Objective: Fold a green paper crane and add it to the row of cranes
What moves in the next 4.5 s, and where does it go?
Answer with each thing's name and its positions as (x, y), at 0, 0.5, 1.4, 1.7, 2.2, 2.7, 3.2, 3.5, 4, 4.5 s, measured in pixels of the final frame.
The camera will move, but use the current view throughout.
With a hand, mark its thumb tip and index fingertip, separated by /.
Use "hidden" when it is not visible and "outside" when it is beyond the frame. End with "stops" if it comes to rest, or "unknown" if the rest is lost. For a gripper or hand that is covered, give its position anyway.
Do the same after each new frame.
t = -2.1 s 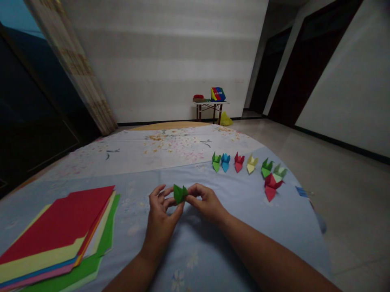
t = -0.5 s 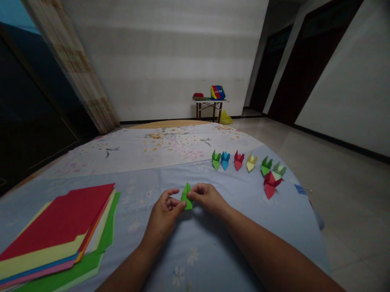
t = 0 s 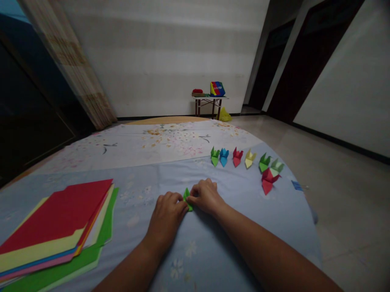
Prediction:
left hand: (188, 208)/(189, 208) (192, 219)/(193, 211) (192, 220)/(193, 209) (192, 221)/(193, 208) (191, 216)/(193, 214) (187, 227)/(192, 208) (195, 230)/(194, 215) (193, 231)/(193, 210) (192, 233)/(191, 215) (185, 205)/(184, 202)
right hand: (187, 198)/(192, 198) (182, 196)/(191, 193) (189, 189)/(194, 190) (187, 189)/(193, 191) (184, 186)/(192, 187) (184, 196)/(193, 190) (184, 195)/(193, 191) (185, 195)/(194, 191) (186, 200)/(194, 191) (189, 193)/(194, 194)

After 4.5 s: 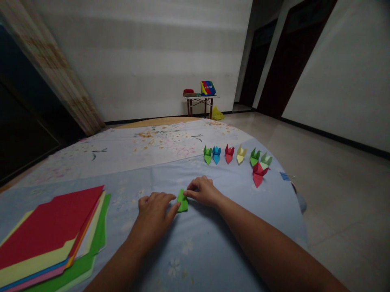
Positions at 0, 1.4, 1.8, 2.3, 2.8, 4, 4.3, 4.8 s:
green paper crane: (182, 201) (177, 187) (177, 185) (178, 187) (177, 191) stops
left hand: (179, 206)/(179, 203) (179, 195)/(174, 193) (178, 194)/(172, 187) (178, 194)/(179, 189) (177, 192)/(179, 190) (178, 195)/(177, 192) stops
right hand: (184, 194)/(188, 194) (182, 193)/(182, 187) (179, 195)/(181, 188) (182, 193)/(180, 192) (183, 196)/(179, 196) (177, 197)/(179, 195) (179, 193)/(182, 193) (178, 195)/(181, 196)

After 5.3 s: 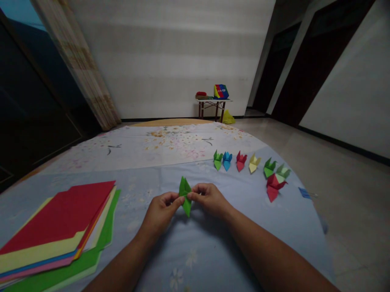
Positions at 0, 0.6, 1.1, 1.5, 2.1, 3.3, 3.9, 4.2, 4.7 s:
green paper crane: (185, 196) (186, 193) (179, 187) (183, 192) (185, 195) (185, 200) (185, 197) stops
left hand: (186, 199)/(186, 201) (183, 197)/(181, 191) (184, 196)/(185, 191) (185, 197)/(187, 197) (187, 198)/(189, 197) (186, 197)/(189, 201) (187, 198)/(188, 195) stops
right hand: (188, 196)/(190, 198) (189, 194)/(191, 196) (191, 200)/(181, 192) (190, 193)/(188, 183) (189, 194)/(188, 186) (190, 204)/(187, 203) (187, 197)/(190, 197) stops

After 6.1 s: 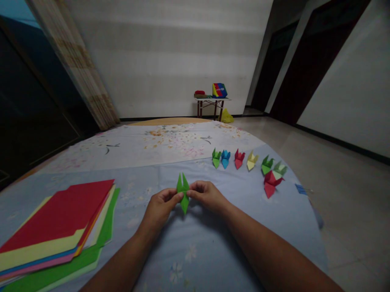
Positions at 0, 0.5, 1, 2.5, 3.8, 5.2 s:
green paper crane: (183, 193) (184, 192) (182, 201) (184, 218) (186, 209) (185, 206)
left hand: (185, 194)/(185, 193) (183, 192)/(185, 190) (187, 193)/(188, 194) (194, 202)/(188, 210) (191, 195)/(192, 195) (190, 194)/(191, 195)
right hand: (186, 193)/(188, 194) (187, 193)/(188, 192) (191, 184)/(190, 185) (195, 179)/(196, 181) (188, 188)/(190, 191) (190, 183)/(192, 185)

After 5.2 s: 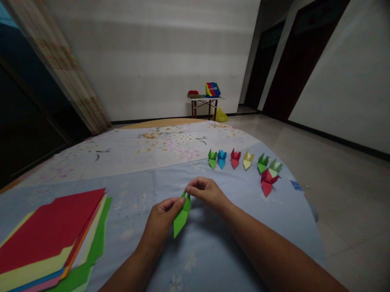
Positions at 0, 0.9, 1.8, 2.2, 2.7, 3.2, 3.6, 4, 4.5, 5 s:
green paper crane: (182, 213) (180, 214) (178, 212) (177, 213) (180, 216) (179, 216) stops
left hand: (187, 200)/(188, 200) (188, 202)/(188, 203) (185, 199)/(185, 201) (185, 200)/(185, 203) (187, 201)/(188, 201) (187, 201)/(188, 200) (185, 199)/(186, 196) (182, 197)/(183, 200) (181, 197)/(181, 197) (180, 196)/(181, 197)
right hand: (186, 188)/(189, 190) (184, 194)/(187, 198) (186, 194)/(184, 192) (186, 195)/(184, 193) (184, 198)/(180, 191) (186, 197)/(184, 193) (186, 197)/(184, 196) stops

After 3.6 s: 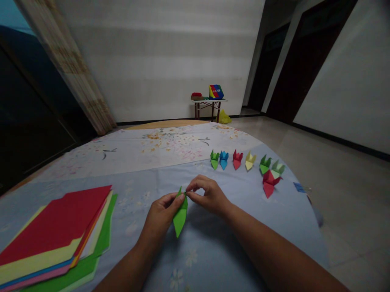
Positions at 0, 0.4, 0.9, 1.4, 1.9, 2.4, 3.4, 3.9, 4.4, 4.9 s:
green paper crane: (180, 212) (178, 213) (178, 213) (178, 213) (177, 213) (178, 211) (175, 214) (178, 213) (184, 197) (185, 197)
left hand: (187, 196)/(188, 194) (184, 194)/(186, 198) (184, 194)/(184, 195) (182, 193)/(183, 195) (182, 193)/(182, 195) (183, 193)/(183, 194) (181, 193)/(181, 195) (182, 192)/(185, 193) (185, 196)/(184, 189) (184, 195)/(183, 187)
right hand: (188, 194)/(186, 194) (187, 197)/(183, 195) (186, 198)/(183, 195) (186, 195)/(185, 195) (187, 195)/(184, 193) (185, 192)/(186, 197) (184, 191)/(184, 199) (184, 193)/(186, 198) (191, 182)/(191, 187) (192, 180)/(187, 188)

